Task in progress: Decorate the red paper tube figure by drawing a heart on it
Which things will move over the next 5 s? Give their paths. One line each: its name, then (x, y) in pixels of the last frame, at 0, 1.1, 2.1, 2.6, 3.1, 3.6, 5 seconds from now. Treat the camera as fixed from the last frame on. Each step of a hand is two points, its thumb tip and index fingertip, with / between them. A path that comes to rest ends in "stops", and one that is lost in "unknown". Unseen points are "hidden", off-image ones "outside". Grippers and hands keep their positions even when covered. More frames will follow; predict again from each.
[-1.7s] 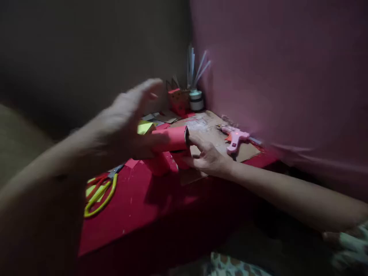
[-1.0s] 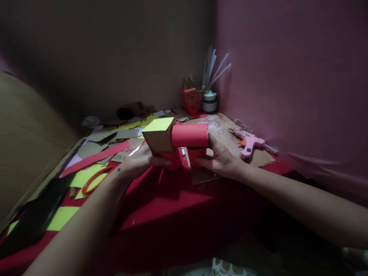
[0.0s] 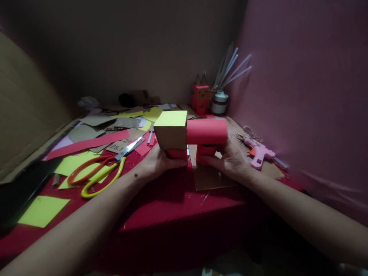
left hand: (190, 163)/(184, 147) (187, 161)/(181, 146) (186, 161)/(180, 148) (186, 161)/(180, 148) (181, 167)/(180, 150) (176, 169)/(177, 153) (179, 169)/(180, 153)
right hand: (202, 157)/(207, 142) (204, 157)/(207, 138) (214, 154)/(210, 138) (206, 156)/(203, 140) stops

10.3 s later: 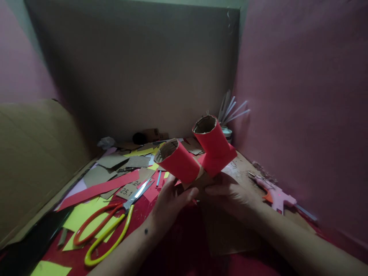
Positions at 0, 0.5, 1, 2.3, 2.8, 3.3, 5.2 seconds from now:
red paper tube figure with yellow-topped box: (202, 163) (208, 168) (210, 170) (208, 173) (212, 170) (211, 170) (208, 170)
scissors with red and yellow handles: (119, 212) (119, 212) (119, 212) (122, 212) (121, 208) (132, 210) (146, 212)
left hand: (200, 187)/(195, 179) (207, 194)/(196, 182) (212, 199)/(203, 186) (122, 224)/(123, 223) (114, 216)/(115, 196) (114, 231)/(131, 191) (119, 232)/(143, 209)
right hand: (207, 195)/(200, 173) (209, 181)/(201, 170) (213, 180)/(210, 173) (216, 179)/(209, 169) (220, 176)/(210, 173) (218, 175)/(209, 175) (216, 180)/(209, 173)

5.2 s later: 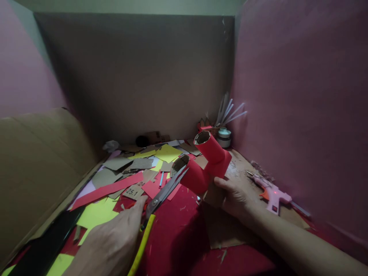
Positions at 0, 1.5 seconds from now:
scissors with red and yellow handles: (152, 209) (160, 211)
left hand: (128, 228)/(149, 208) (150, 232)/(160, 207)
right hand: (214, 180)/(208, 174) (206, 183)/(212, 175)

